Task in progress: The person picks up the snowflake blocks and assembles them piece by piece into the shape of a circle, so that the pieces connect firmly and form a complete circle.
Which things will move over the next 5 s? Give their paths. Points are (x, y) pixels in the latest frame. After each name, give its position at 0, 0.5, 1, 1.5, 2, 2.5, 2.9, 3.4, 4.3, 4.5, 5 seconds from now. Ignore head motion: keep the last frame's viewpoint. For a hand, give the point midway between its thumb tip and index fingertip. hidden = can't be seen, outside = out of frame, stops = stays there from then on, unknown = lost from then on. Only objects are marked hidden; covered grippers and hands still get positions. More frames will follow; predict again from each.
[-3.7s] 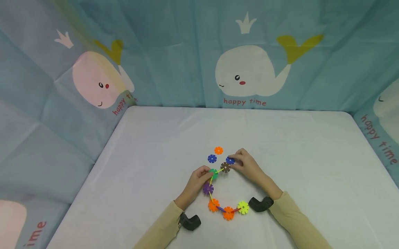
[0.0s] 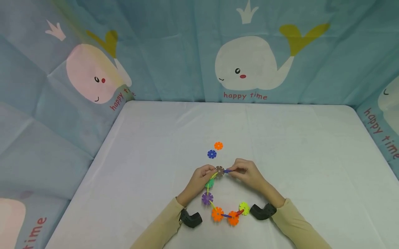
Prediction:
blue snowflake block: (228, 171) (228, 171) (229, 173) (228, 175) (228, 175) (226, 171) (224, 171) (220, 171) stops
right hand: (225, 175) (227, 175) (226, 177) (226, 178) (225, 179) (224, 174) (224, 177) (218, 172) (212, 162) stops

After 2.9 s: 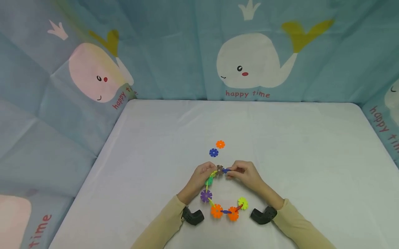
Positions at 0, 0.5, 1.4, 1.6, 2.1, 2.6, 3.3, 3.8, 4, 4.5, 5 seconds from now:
multicolored snowflake block chain: (206, 196) (211, 204) (215, 201) stops
blue snowflake block: (214, 152) (214, 152) (214, 152) (215, 157) (217, 159) (229, 160) stops
orange snowflake block: (220, 145) (220, 145) (220, 145) (220, 145) (220, 145) (220, 145) (220, 145) (220, 145) (220, 145) (228, 150) (232, 157)
right hand: (225, 176) (220, 171) (214, 160) (213, 162) (213, 162) (225, 160) (225, 164) (224, 160) (220, 155) (225, 153) (226, 161)

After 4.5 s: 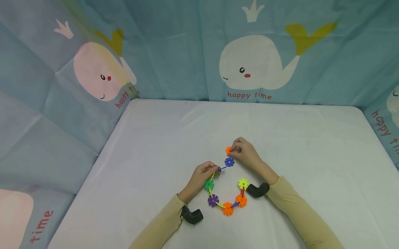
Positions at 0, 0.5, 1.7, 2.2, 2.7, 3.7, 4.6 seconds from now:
multicolored snowflake block chain: (213, 201) (215, 200) (214, 202) (214, 203) (214, 201) (224, 204) (223, 215)
blue snowflake block: (223, 168) (223, 167) (223, 169) (224, 170) (222, 167) (221, 169) (217, 178)
blue snowflake block: (229, 162) (229, 162) (229, 162) (229, 162) (231, 162) (236, 163) (231, 173)
orange snowflake block: (229, 151) (233, 158) (231, 165) (231, 166) (229, 163) (226, 164) (222, 173)
right hand: (226, 154) (227, 161) (229, 166) (229, 162) (223, 166) (234, 166) (228, 175)

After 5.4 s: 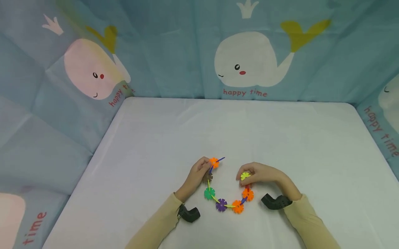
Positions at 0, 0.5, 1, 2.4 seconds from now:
multicolored snowflake block chain: (222, 205) (231, 209) (233, 209) hidden
blue snowflake block: (211, 169) (214, 178) (213, 182) hidden
blue snowflake block: (221, 159) (226, 168) (225, 172) hidden
orange snowflake block: (214, 163) (218, 171) (217, 175) hidden
left hand: (209, 167) (212, 174) (212, 177) unknown
right hand: (238, 179) (232, 168) (230, 166) unknown

